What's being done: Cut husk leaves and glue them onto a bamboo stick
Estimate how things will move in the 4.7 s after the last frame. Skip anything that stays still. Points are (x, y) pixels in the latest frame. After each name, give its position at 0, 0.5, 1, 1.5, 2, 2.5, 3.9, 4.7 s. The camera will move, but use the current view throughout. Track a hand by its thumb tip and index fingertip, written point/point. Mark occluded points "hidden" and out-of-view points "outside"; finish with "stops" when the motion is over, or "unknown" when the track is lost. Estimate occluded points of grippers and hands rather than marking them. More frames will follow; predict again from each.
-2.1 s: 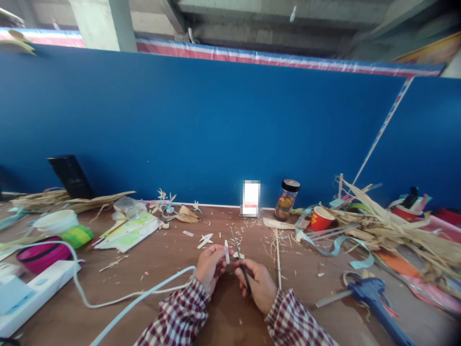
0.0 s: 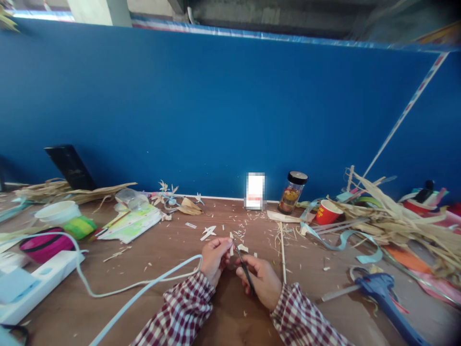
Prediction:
left hand: (234, 238)/(233, 244) (234, 238)/(233, 245) (232, 239)/(228, 244) (237, 240)/(232, 239) (233, 237)/(231, 241) (235, 239)/(233, 244) (236, 240)/(234, 243) (230, 239)/(226, 237)

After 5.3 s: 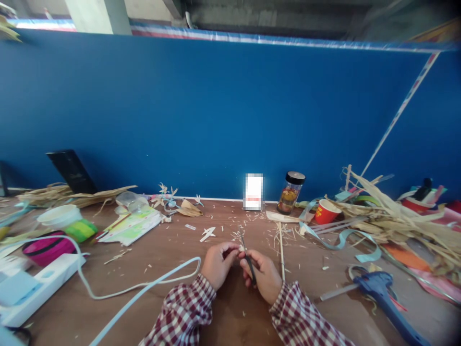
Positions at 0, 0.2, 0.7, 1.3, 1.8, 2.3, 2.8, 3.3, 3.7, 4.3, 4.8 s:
black-handled scissors: (249, 260) (249, 260) (244, 267) (243, 269) (243, 270) (244, 270) (244, 269) (246, 264) (246, 265) (245, 266) (243, 268)
small pale husk strip: (238, 250) (239, 250) (228, 242) (231, 245) (231, 246) (232, 246) (232, 246) (230, 245) (229, 247) (229, 241) (232, 244)
left hand: (239, 250)/(243, 248) (238, 251)/(240, 251) (231, 238)/(230, 239) (232, 239)/(231, 243) (233, 240)/(232, 243) (234, 241)/(233, 243) (234, 241)/(233, 243) (234, 240)/(232, 243) (231, 241)/(228, 246) (233, 240)/(230, 237) (235, 240)/(233, 242)
right hand: (243, 260)/(239, 258) (243, 257)/(240, 257) (238, 266)/(236, 262) (236, 269)/(234, 266) (236, 268)/(233, 265) (236, 268)/(233, 265) (237, 268)/(235, 268) (239, 264)/(238, 264) (238, 265)/(237, 263) stops

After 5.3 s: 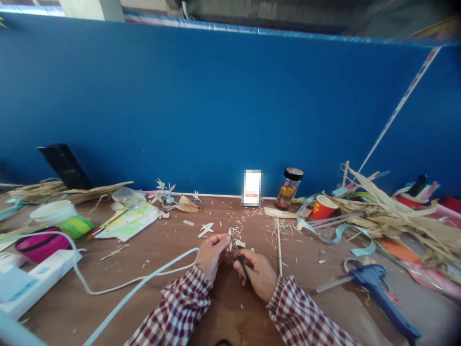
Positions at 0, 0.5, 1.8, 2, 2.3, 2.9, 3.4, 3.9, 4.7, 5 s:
black-handled scissors: (241, 261) (240, 260) (244, 256) (245, 258) (244, 259) (238, 253) (241, 244) (234, 267) (249, 245) (249, 245)
small pale husk strip: (230, 239) (230, 239) (223, 234) (208, 227) (205, 229) (205, 229) (205, 229) (205, 229) hidden hidden
left hand: (233, 237)/(231, 238) (232, 237)/(230, 237) (225, 231)/(224, 229) (208, 227)/(209, 223) (198, 225)/(200, 221) (190, 219)/(186, 206) (182, 219)/(175, 205) (186, 217)/(177, 204) (202, 222)/(194, 207) (205, 223)/(200, 210)
right hand: (235, 261)/(233, 261) (235, 261)/(233, 260) (238, 256)/(236, 255) (238, 258)/(236, 256) (237, 261)/(241, 247) (240, 272)/(246, 255) (249, 258)/(244, 243) (244, 289)/(240, 268) (245, 336)/(236, 307) (244, 317)/(235, 297)

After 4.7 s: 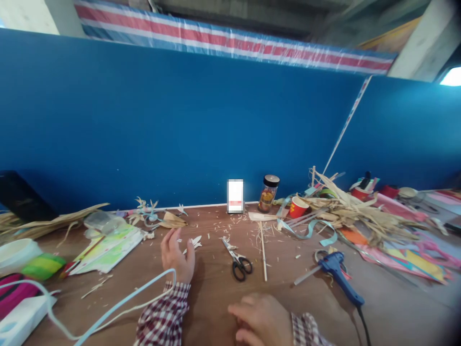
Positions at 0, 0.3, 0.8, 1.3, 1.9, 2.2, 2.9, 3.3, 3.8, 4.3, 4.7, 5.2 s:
left hand: (190, 240)/(182, 227) (194, 240)/(188, 228) (163, 241)/(150, 233) (175, 238)/(164, 230) (183, 238)/(176, 228) (184, 238)/(176, 228) (188, 239)/(181, 229) (193, 240)/(185, 230) (194, 242)/(192, 235) (188, 247)/(188, 243) (189, 248)/(191, 247) (191, 245)/(192, 239)
right hand: (239, 340)/(229, 316) (236, 324)/(227, 307) (257, 217)/(258, 214) (257, 220)/(258, 216) (260, 216)/(261, 214) (258, 222)/(259, 218) (231, 284)/(227, 270) (248, 344)/(241, 315) (261, 338)/(250, 313) (260, 338)/(249, 315) (256, 344)/(246, 320) outside/(245, 320)

